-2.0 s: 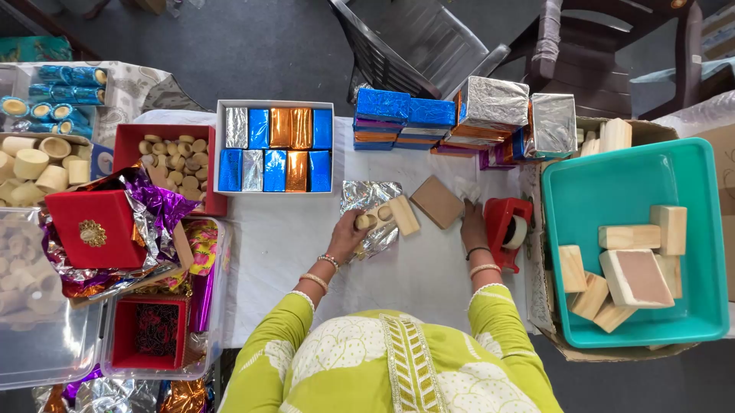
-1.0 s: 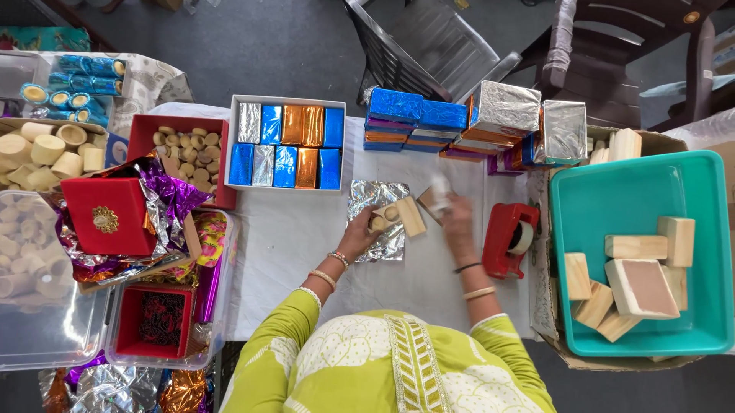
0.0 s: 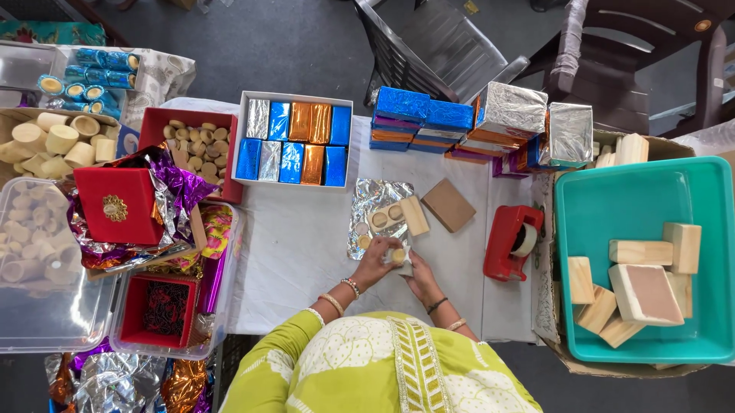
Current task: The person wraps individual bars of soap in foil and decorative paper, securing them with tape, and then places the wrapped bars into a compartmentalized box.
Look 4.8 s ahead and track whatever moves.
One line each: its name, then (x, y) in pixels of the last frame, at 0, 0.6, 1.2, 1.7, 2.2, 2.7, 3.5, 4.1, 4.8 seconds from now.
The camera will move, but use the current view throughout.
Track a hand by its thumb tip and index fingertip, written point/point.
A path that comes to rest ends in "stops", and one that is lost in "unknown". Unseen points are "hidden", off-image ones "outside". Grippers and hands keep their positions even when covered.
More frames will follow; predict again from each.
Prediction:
white wiping cloth: (401, 262) (429, 273) (428, 269) (415, 234) (394, 247) (449, 234) (456, 242) stops
small round wooden piece: (397, 256) (380, 220) (380, 218) (380, 218) hidden hidden hidden hidden hidden
small round wooden piece: (364, 242) (364, 240) (365, 238) (367, 244) (379, 224) (390, 205) hidden hidden hidden
left hand: (401, 267)/(400, 245) (381, 230)/(382, 216) (365, 237)/(365, 228) (370, 255)/(369, 239) (391, 265)/(393, 247) (394, 212)/(391, 199) (398, 219)/(401, 200) (387, 223)/(386, 202) (376, 228)/(369, 200)
right hand: (411, 251)/(400, 246) (446, 268)/(437, 263) (444, 264)/(437, 259) (425, 240)/(421, 236) (398, 259)/(398, 254) (449, 242)/(450, 225) (409, 246)/(400, 233) (419, 228)/(422, 211) (415, 222)/(420, 212)

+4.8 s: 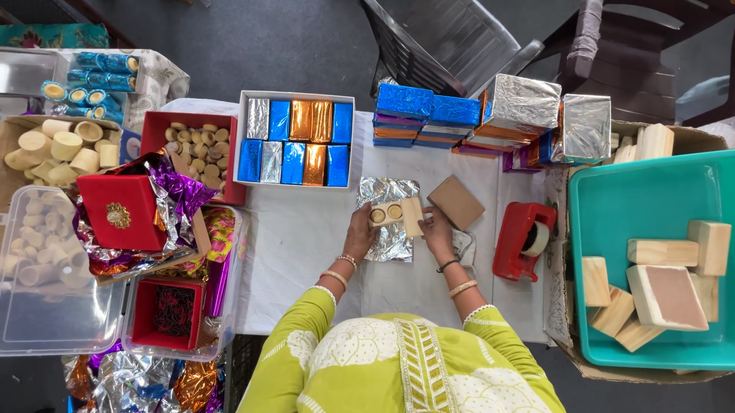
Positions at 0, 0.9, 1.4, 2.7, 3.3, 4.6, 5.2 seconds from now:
small wooden box with swivel lid: (400, 215) (387, 214) (380, 219) (396, 222) (395, 229) hidden hidden
left hand: (378, 229)/(370, 201) (375, 243)/(373, 226) (280, 188)/(275, 184) (383, 236)/(391, 209) (386, 237)/(383, 225) (367, 216)/(362, 217) (386, 241)/(394, 229)
right hand: (418, 222)/(423, 211) (398, 223)/(383, 203) (394, 226)/(379, 208) (410, 254)/(410, 245) (403, 249)/(405, 243) (402, 223)/(408, 219) (411, 223)/(414, 216)

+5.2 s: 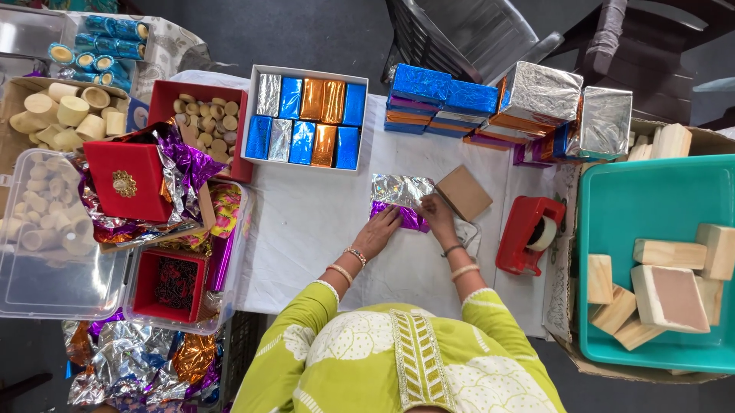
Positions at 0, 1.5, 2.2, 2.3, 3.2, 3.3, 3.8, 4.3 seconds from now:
left hand: (391, 227)/(400, 216) (388, 225)/(399, 216) (390, 224)/(399, 207) (390, 224)/(399, 206) (390, 185)/(395, 179) (394, 186)/(398, 183) (391, 212)/(394, 211) (394, 224)/(396, 222)
right hand: (417, 211)/(421, 205) (413, 216)/(413, 205) (401, 234)/(403, 214) (402, 236)/(403, 213) (407, 234)/(404, 209) (406, 235)/(404, 209) (408, 233)/(407, 211) (407, 231)/(409, 202)

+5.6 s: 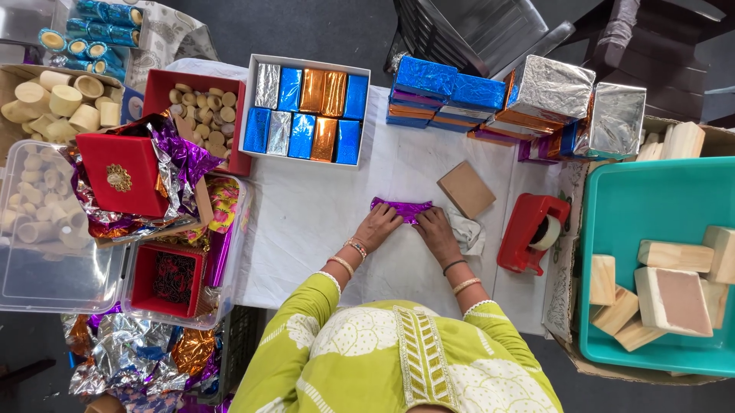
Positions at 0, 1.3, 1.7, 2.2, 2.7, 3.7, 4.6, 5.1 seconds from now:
left hand: (392, 224)/(397, 220) (369, 215)/(372, 210) (395, 227)/(402, 213) (385, 231)/(399, 222) (385, 231)/(398, 222) (385, 230)/(398, 221) (381, 235)/(392, 221) (385, 228)/(399, 216)
right hand: (413, 227)/(416, 217) (423, 227)/(415, 219) (422, 227)/(415, 219) (421, 219)/(426, 216) (439, 205)/(441, 198) (440, 213)/(435, 203) (416, 228)/(409, 218) (422, 240)/(412, 224)

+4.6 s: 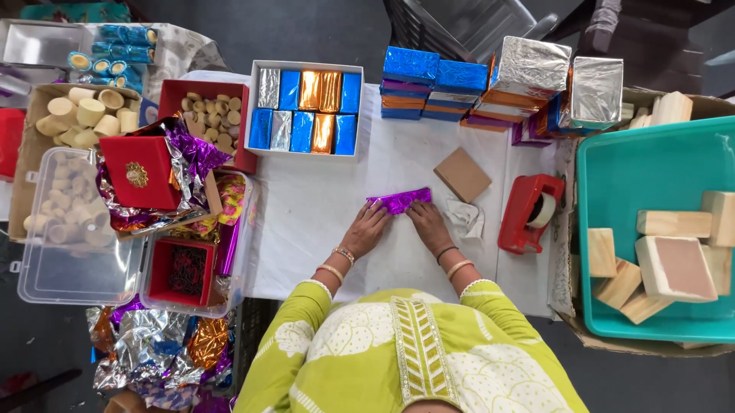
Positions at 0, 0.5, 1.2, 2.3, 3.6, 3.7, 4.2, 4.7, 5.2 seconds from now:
purple and silver foil sheet: (400, 202) (404, 203) (403, 198) (407, 189) stops
strip of clear tape: hidden hidden hidden (533, 240) (527, 257) (527, 258) (525, 261) (472, 248) (414, 196)
left hand: (380, 227)/(390, 212) (384, 221)/(397, 209) (383, 216)/(397, 206) (385, 202)/(399, 198) stops
right hand: (414, 219)/(407, 209) (421, 231)/(411, 215) (535, 246)/(540, 240) (540, 246)/(535, 246) (532, 264)/(542, 266) (532, 264)/(540, 265) (527, 262)/(529, 263) (462, 256)/(463, 255) (408, 193)/(410, 194)

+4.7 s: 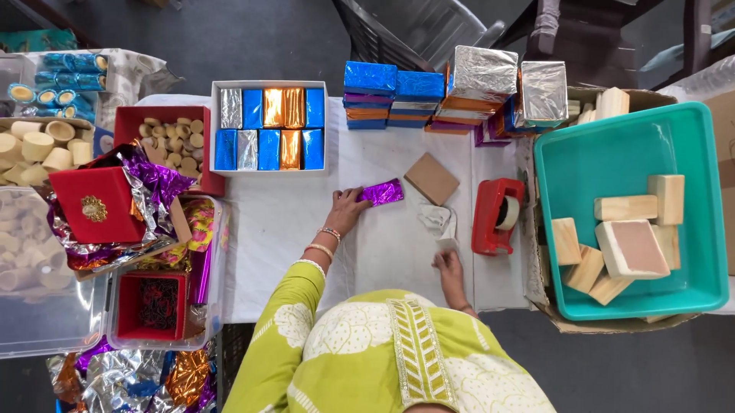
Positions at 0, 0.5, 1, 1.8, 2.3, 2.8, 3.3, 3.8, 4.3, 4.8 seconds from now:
strip of clear tape: (447, 245) (386, 199) (388, 200) hidden hidden hidden hidden hidden hidden hidden
left hand: (359, 206)/(370, 203) (358, 207)/(370, 202) (360, 207)/(372, 201) (359, 207)/(372, 202) (359, 207)/(372, 201) (359, 208)/(372, 201) (366, 215)/(370, 197) (375, 210)/(372, 180) (388, 217)/(372, 188) (389, 195)/(384, 172)
right hand: (438, 254)/(440, 253) (380, 197)/(382, 198) (383, 202)/(385, 201) (380, 206)/(381, 199) (390, 209)/(387, 196) (383, 204)/(383, 198) (407, 205)/(415, 195) (384, 204)/(392, 198) (388, 198)/(394, 191) (387, 199)/(391, 182)

